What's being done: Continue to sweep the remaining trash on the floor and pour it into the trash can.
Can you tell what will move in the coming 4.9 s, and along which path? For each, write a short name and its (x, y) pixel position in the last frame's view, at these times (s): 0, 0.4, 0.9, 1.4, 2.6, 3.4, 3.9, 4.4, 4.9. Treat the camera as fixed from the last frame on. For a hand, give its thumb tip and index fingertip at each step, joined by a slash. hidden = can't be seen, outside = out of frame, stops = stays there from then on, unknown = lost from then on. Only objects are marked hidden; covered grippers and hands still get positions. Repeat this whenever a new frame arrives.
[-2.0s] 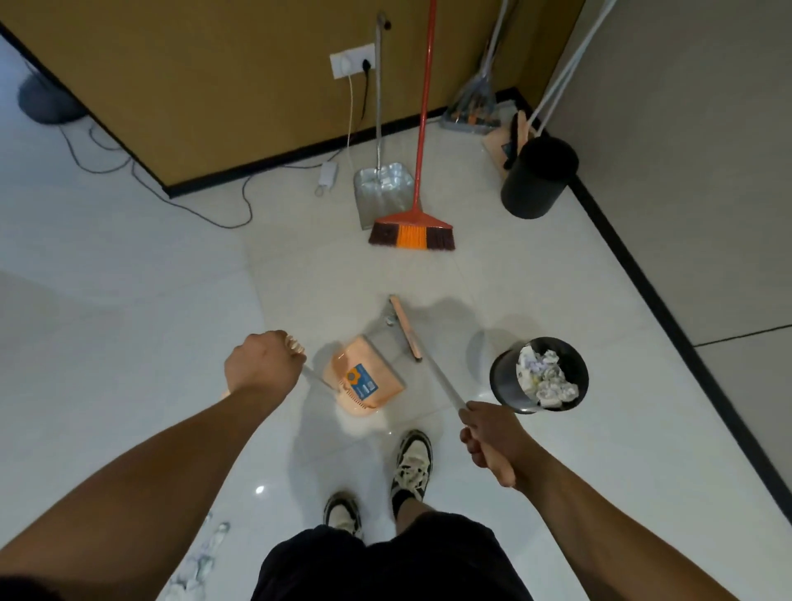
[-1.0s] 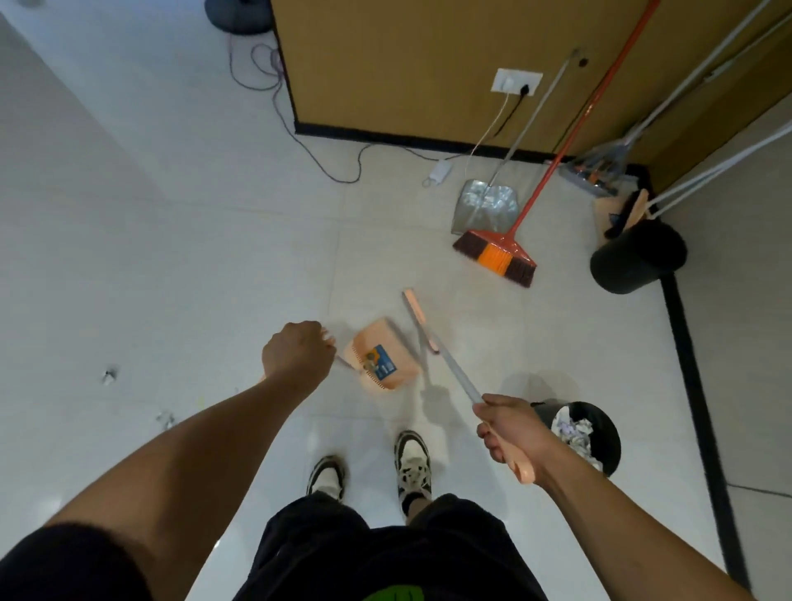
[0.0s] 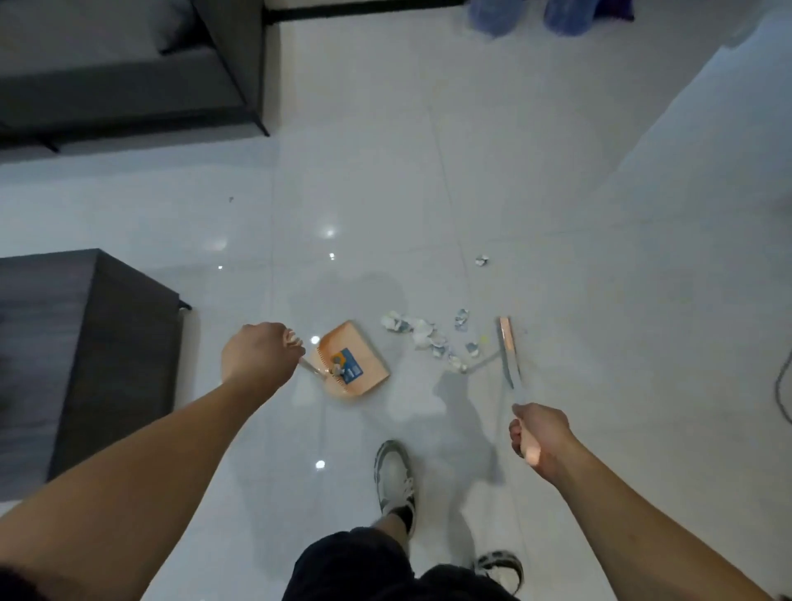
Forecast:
peach long-handled dustpan: (349, 361) (328, 339) (327, 336) (454, 266) (475, 278) (453, 271) (433, 276) (418, 298) (377, 411)
peach broom with white handle: (510, 359) (404, 324) (381, 314) (534, 223) (561, 281) (507, 211) (448, 266) (458, 249) (424, 316)
pile of crumpled paper scraps: (429, 337) (384, 315) (318, 340) (444, 269) (469, 280) (447, 275) (429, 280) (412, 303) (372, 419)
left hand: (294, 346)/(281, 355) (272, 320)/(261, 328) (286, 313)/(276, 314) (406, 268)/(397, 275) (424, 271)/(417, 279) (395, 280)/(391, 292) (380, 274)/(377, 280) (351, 313)/(345, 325) (297, 477)/(296, 503)
right hand: (515, 415)/(520, 416) (430, 390)/(425, 388) (452, 364)/(455, 356) (549, 269)/(553, 269) (583, 329)/(586, 329) (537, 249)/(537, 244) (518, 299)/(510, 298) (516, 282)/(511, 273) (484, 358)/(480, 357)

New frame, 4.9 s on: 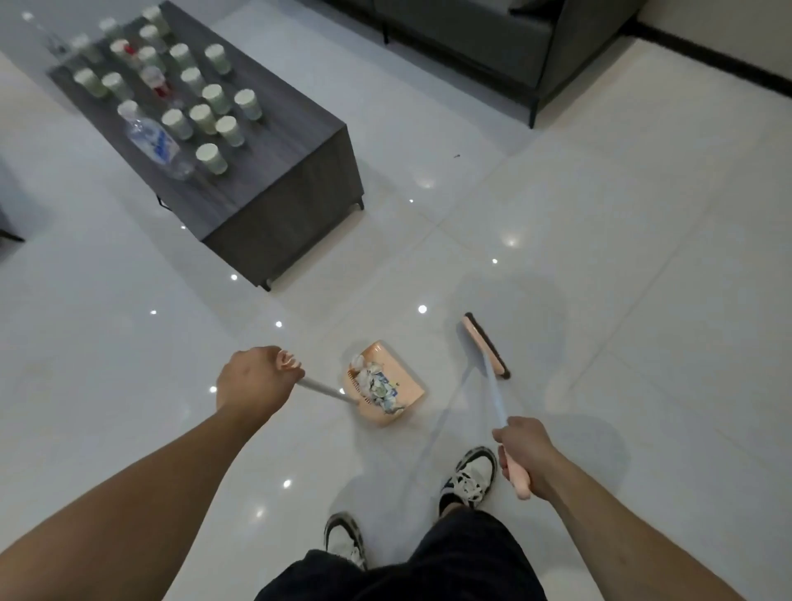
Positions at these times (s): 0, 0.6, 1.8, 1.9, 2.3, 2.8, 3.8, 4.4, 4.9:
peach long-handled dustpan: (384, 384) (239, 494) (206, 511) (210, 510) (266, 439) (417, 264) (453, 67) (477, 50) (465, 70)
peach broom with white handle: (489, 361) (341, 463) (242, 525) (245, 517) (346, 422) (491, 275) (517, 48) (493, 43) (485, 62)
pile of crumpled paper scraps: (375, 385) (311, 445) (289, 463) (294, 461) (322, 406) (405, 296) (435, 166) (445, 172) (439, 177)
left hand: (297, 365)/(282, 378) (156, 473)/(136, 485) (165, 478)/(155, 484) (166, 478)/(154, 485) (219, 403)/(202, 413) (356, 222)/(342, 229) (416, 52)/(407, 57) (442, 54)/(437, 58) (433, 76)/(429, 83)
right hand: (502, 442)/(500, 437) (377, 553)/(376, 548) outside/(329, 586) (339, 600)/(343, 583) (387, 501)/(397, 484) (508, 329)/(512, 334) (541, 83)/(551, 75) (546, 67)/(539, 74) (557, 51)/(550, 62)

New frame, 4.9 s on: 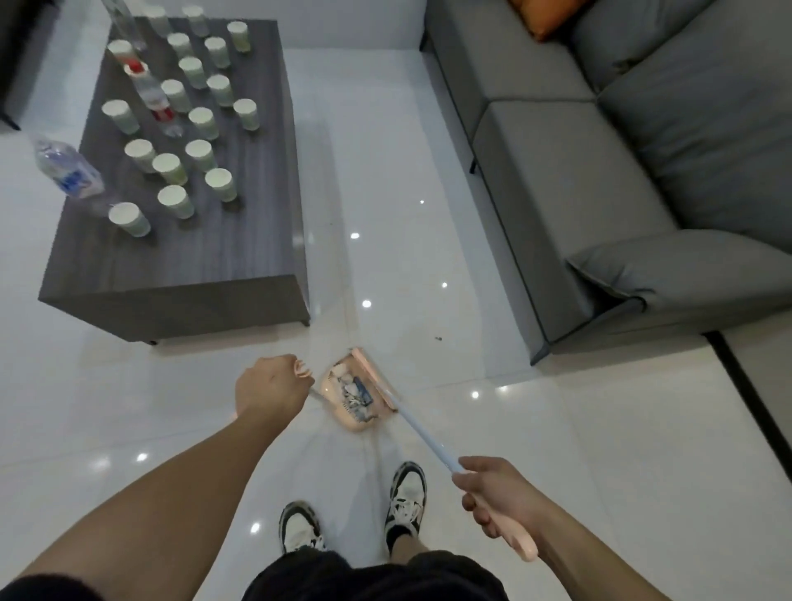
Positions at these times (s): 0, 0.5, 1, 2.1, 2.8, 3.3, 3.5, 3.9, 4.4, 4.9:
peach long-handled dustpan: (354, 392) (250, 471) outside hidden hidden hidden hidden hidden hidden hidden
peach broom with white handle: (390, 395) (296, 427) outside hidden hidden hidden hidden hidden hidden hidden
pile of crumpled paper scraps: (351, 392) (246, 477) outside hidden outside stops
left hand: (306, 376)/(292, 384) (163, 523)/(146, 554) outside unknown
right hand: (458, 478)/(462, 460) (357, 479)/(362, 450) outside unknown

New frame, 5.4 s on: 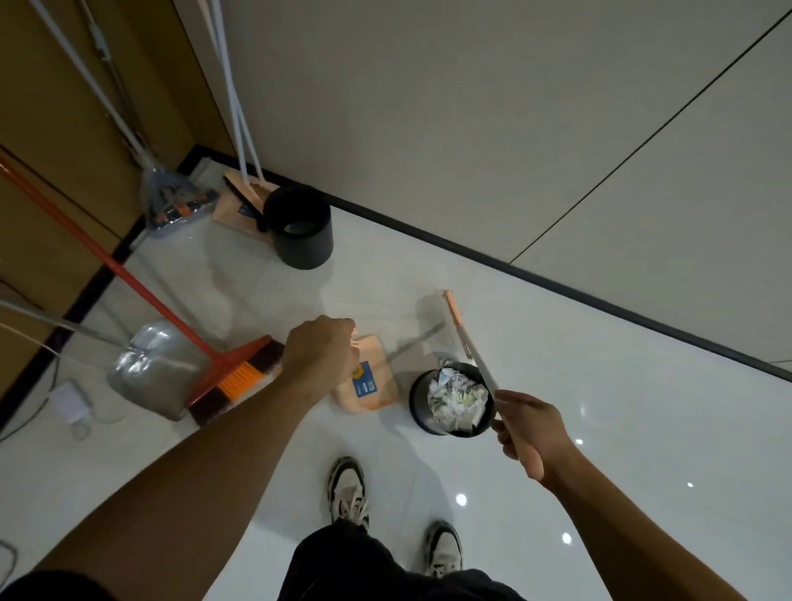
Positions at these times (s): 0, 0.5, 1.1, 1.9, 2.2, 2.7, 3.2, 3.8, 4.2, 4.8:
peach long-handled dustpan: (368, 374) (454, 305) (475, 285) (400, 310) (423, 350) (437, 557) (342, 539) (329, 435) (496, 349) (568, 299)
peach broom with white handle: (465, 337) (547, 315) (529, 261) (452, 298) (523, 394) outside outside (374, 545) (534, 388) (624, 257)
left hand: (353, 343)/(342, 338) (438, 280)/(436, 279) (437, 261)/(429, 263) (383, 260)/(372, 250) (389, 280)/(367, 273) (270, 471)/(292, 489) (214, 444)/(215, 463) (244, 347)/(236, 350) (480, 291)/(494, 268) (628, 237)/(613, 241)
right hand: (499, 407)/(496, 399) (557, 358)/(557, 356) (571, 322)/(570, 318) (447, 395)/(446, 385) (462, 507)/(452, 506) outside outside outside (567, 435)/(535, 425) (716, 214)/(662, 228)

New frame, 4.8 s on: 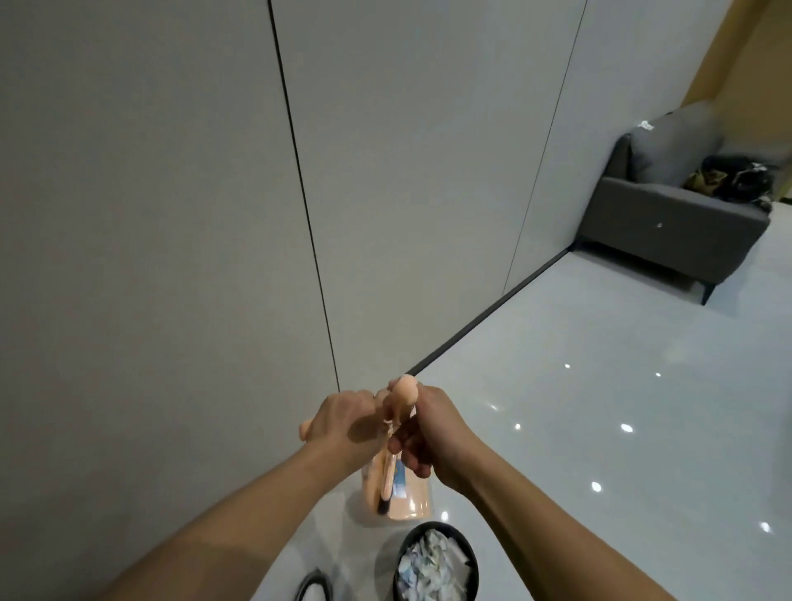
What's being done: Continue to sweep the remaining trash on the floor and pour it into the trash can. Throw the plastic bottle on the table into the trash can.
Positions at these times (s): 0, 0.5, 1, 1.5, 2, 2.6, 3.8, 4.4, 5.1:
peach long-handled dustpan: (401, 489) (400, 466) (372, 452) (414, 409) (421, 409) stops
peach broom with white handle: (392, 459) (381, 423) (387, 406) (408, 380) (408, 364) (397, 370) stops
left hand: (379, 413)/(376, 422) (367, 347)/(363, 333) (401, 315)/(388, 312) (427, 292)/(421, 293) (419, 279)/(404, 273) (441, 312)/(438, 313) outside outside outside
right hand: (397, 397)/(387, 421) (359, 275)/(353, 299) (402, 246)/(393, 267) (438, 242)/(428, 257) (432, 335)/(429, 343) (461, 332)/(467, 340) outside outside outside

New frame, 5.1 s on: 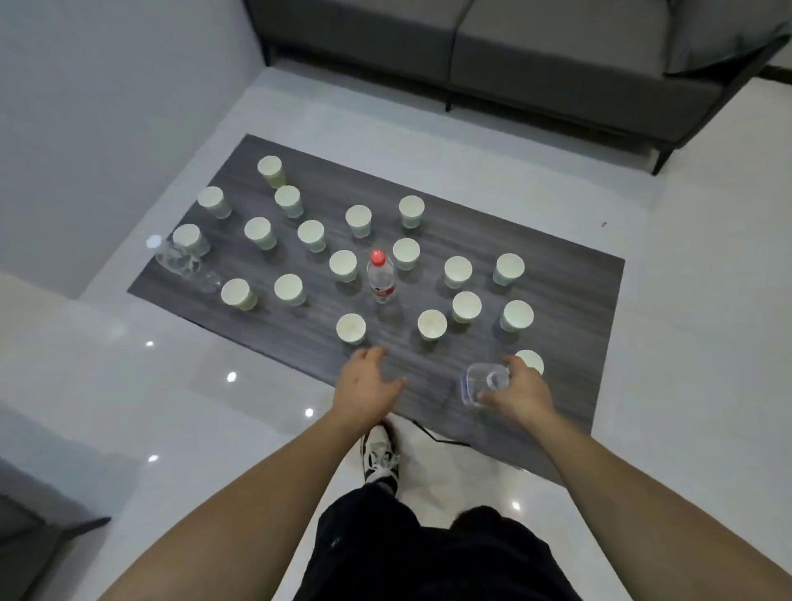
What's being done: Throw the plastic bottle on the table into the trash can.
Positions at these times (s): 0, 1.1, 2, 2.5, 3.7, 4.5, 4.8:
red-capped plastic bottle: (381, 278) (399, 281) outside outside outside outside outside
clear plastic bottle with blue label: (484, 384) (466, 397) outside outside outside outside outside
left hand: (404, 374)/(384, 349) (410, 280)/(405, 266) outside outside outside outside outside
right hand: (480, 396)/(503, 366) (441, 398)/(477, 380) outside outside outside outside outside

